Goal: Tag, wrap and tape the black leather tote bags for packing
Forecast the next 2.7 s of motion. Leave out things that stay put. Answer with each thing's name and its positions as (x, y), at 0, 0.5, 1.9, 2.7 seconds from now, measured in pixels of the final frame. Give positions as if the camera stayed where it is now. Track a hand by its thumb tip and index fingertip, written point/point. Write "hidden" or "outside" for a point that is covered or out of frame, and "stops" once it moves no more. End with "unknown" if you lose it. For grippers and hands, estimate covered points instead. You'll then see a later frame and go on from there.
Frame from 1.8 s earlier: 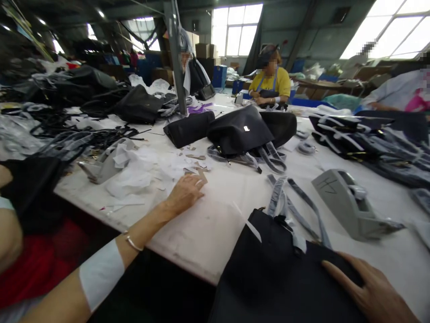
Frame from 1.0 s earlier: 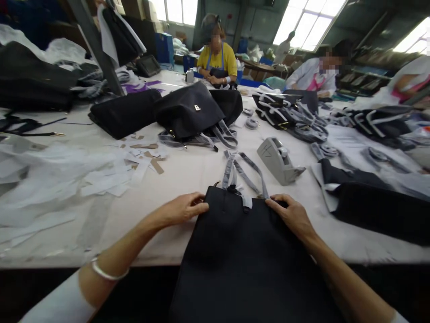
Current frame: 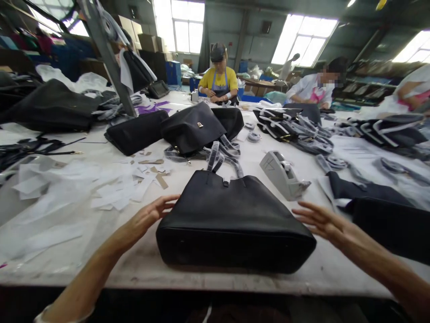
black leather tote bag: (232, 220) (242, 231) (230, 227) (228, 229)
left hand: (169, 209)/(180, 195) (188, 228)/(183, 235) (278, 245)/(271, 237) (220, 225)/(209, 217)
right hand: (313, 224)/(295, 205) (292, 228)/(289, 224) (262, 202)/(267, 204) (248, 221)/(245, 204)

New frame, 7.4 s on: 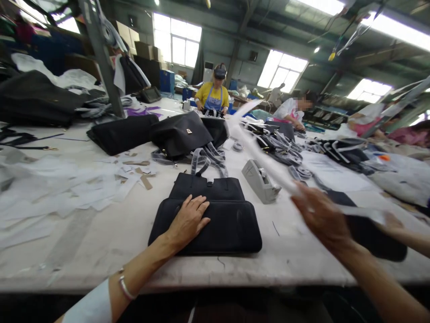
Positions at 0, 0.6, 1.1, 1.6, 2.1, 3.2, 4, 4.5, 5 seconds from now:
black leather tote bag: (207, 217) (208, 219) (210, 220) (207, 216) (209, 225) (210, 227) (212, 210) (214, 204) (211, 203)
white foam strip: (259, 154) (200, 191) (202, 196) hidden hidden hidden hidden hidden hidden
left hand: (206, 216)/(208, 203) (174, 183)/(179, 180) (165, 194)/(163, 193) (164, 203)/(168, 208) (164, 216)/(163, 212) (134, 239)/(171, 218) (178, 194)/(170, 189) (210, 197)/(216, 191) (218, 224)/(223, 202)
right hand: (309, 191)/(304, 193) (224, 193)/(219, 190) (236, 195)/(235, 196) (247, 205)/(246, 204) (245, 209)/(248, 214) (265, 240)/(248, 223) (244, 200)/(248, 220) (236, 195)/(237, 189) (207, 222)/(209, 199)

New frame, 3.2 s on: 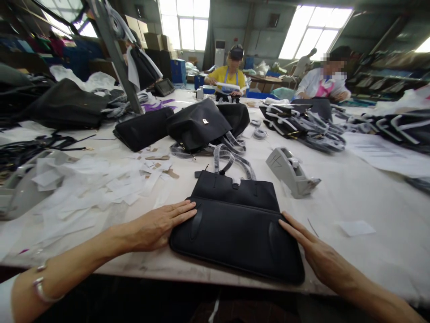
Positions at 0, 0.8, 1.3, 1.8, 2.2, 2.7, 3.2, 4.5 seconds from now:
black leather tote bag: (236, 226) (237, 206) (240, 201) (236, 200) stops
long translucent wrapping strip: hidden hidden hidden hidden hidden hidden (322, 188) (257, 185)
left hand: (163, 233)/(195, 215) (201, 190)/(192, 184) (234, 193)/(240, 186) (246, 224)/(250, 199) (245, 217)/(248, 198) (244, 209)/(247, 198) (244, 206)/(245, 197) (247, 208)/(247, 198)
right hand: (303, 244)/(280, 224) (274, 197)/(280, 219) (267, 193)/(267, 185) (232, 220)/(233, 195) (304, 224)/(297, 224) (349, 213)/(347, 229) outside/(226, 279) (287, 189)/(291, 190)

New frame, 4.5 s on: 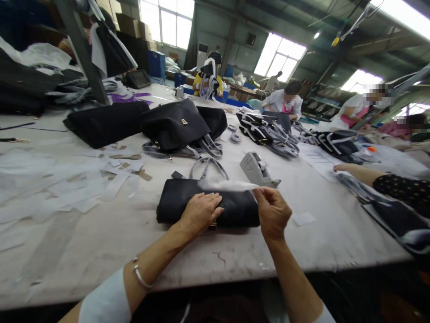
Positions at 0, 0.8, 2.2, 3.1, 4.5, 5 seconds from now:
long translucent wrapping strip: (232, 186) (211, 214) (207, 217) (211, 207) (212, 205) (222, 204)
short white tissue strip: hidden hidden hidden hidden (140, 200) (180, 181)
left hand: (221, 208)/(222, 199) (204, 192)/(208, 186) (182, 197)/(181, 206) (183, 199)/(176, 196) (141, 202)/(137, 205) (177, 200)/(180, 203)
right hand: (256, 189)/(259, 189) (213, 211)/(209, 213) (213, 210)/(207, 214) (213, 205)/(211, 204) (197, 216)/(191, 202) (197, 215)/(191, 202)

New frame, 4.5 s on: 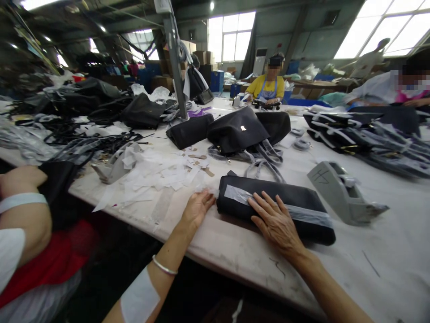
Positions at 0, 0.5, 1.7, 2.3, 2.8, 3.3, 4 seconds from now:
long translucent wrapping strip: (275, 205) (287, 208) (290, 204) (309, 208) (319, 207) stops
short white tissue strip: (208, 188) (240, 179) (240, 209) (274, 190) (280, 197) (284, 200) (289, 194)
left hand: (209, 190)/(206, 192) (237, 195)/(239, 199) (231, 201)/(227, 201) (265, 214)/(264, 200) (272, 226)/(271, 202) (271, 200)/(262, 202) (290, 206)/(284, 205)
right hand: (254, 215)/(249, 200) (254, 215)/(249, 200) (253, 214)/(249, 199) (251, 218)/(253, 198) (275, 200)/(271, 201) (282, 204)/(281, 193) (295, 200)/(296, 186)

